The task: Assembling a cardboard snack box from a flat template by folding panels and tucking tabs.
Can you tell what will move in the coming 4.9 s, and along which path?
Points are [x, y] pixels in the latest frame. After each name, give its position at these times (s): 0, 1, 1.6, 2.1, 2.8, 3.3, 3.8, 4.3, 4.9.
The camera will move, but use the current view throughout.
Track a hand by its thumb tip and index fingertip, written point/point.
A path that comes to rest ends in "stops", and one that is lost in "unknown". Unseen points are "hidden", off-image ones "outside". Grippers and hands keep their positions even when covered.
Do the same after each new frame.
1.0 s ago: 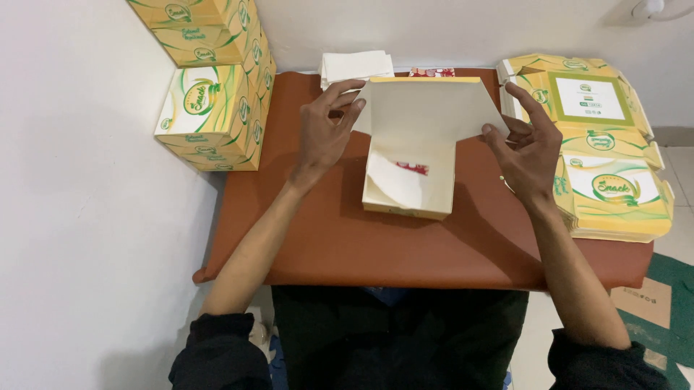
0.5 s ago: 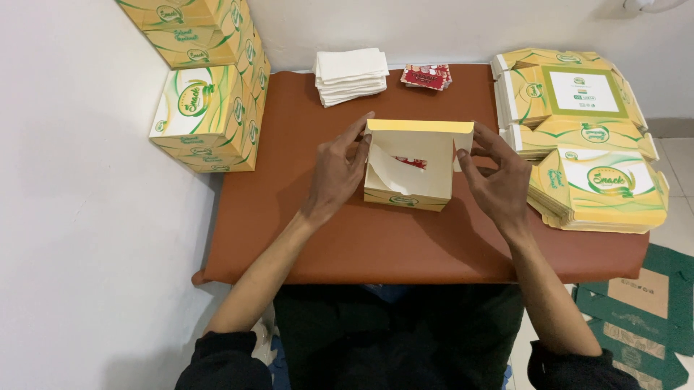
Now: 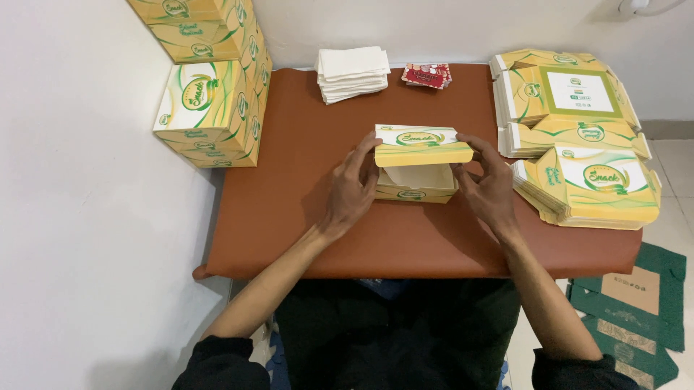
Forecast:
left hand: [375, 164]/[380, 137] [381, 178]/[393, 158] stops
right hand: [454, 165]/[460, 135] [444, 185]/[437, 163] [445, 178]/[436, 160] [447, 178]/[438, 162] [446, 177]/[437, 162] [441, 179]/[433, 164] [445, 174]/[434, 161] [442, 173]/[433, 160] [452, 173]/[426, 157]

